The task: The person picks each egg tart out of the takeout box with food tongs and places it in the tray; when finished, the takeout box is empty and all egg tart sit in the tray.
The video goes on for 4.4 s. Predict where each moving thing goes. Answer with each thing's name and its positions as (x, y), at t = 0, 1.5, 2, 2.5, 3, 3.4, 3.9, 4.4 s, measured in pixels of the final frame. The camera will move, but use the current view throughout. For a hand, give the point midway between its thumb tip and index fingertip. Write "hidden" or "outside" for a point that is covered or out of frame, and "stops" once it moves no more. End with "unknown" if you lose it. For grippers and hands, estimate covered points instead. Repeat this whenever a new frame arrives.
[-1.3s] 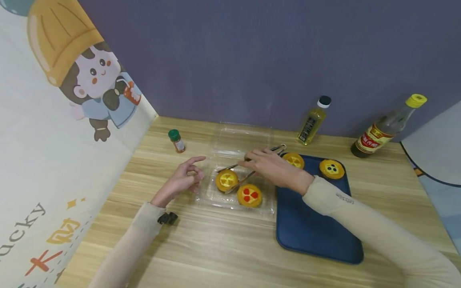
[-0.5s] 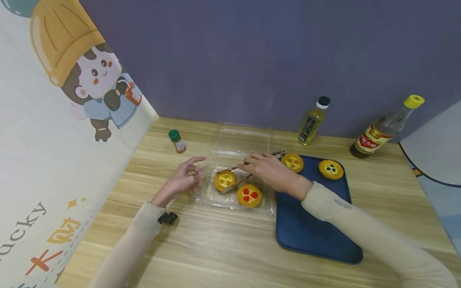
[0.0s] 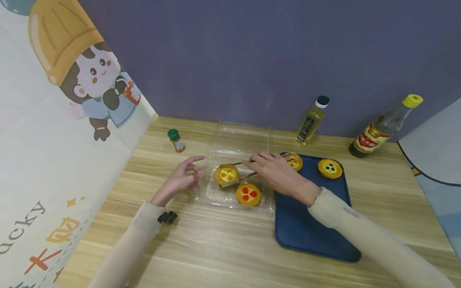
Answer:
metal food tongs: (255, 168) (337, 182) (333, 192) (331, 191) (333, 191) (344, 191) (357, 188) (326, 173)
egg tart with yellow topping: (227, 175) (293, 177) (291, 187) stops
right hand: (251, 169) (325, 182) (321, 193) (320, 193) (323, 194) (333, 194) (342, 185) (314, 176)

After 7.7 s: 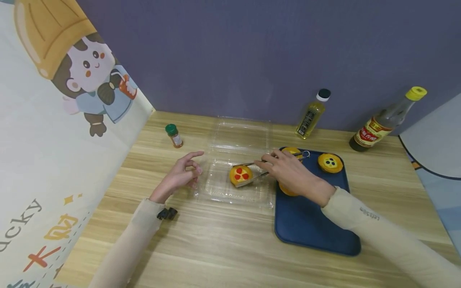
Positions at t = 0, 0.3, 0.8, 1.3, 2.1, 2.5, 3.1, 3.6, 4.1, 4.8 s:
metal food tongs: (271, 165) (271, 166) (278, 166) (318, 166) (377, 181) (383, 194) (382, 200) (380, 199) (387, 198) (387, 185)
egg tart with red topping: (241, 176) (241, 175) (243, 169) (273, 163) (327, 170) (333, 183) (334, 189) stops
right hand: (264, 168) (264, 168) (269, 168) (306, 168) (362, 178) (371, 194) (365, 195) (366, 196) (371, 196) (387, 185)

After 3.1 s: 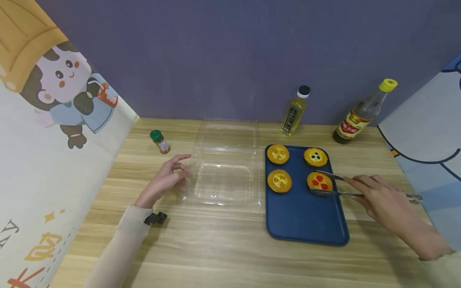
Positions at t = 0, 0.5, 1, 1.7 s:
metal food tongs: (364, 190) (363, 189) (369, 187) (368, 175)
right hand: (348, 187) (349, 187) (354, 187) (368, 175)

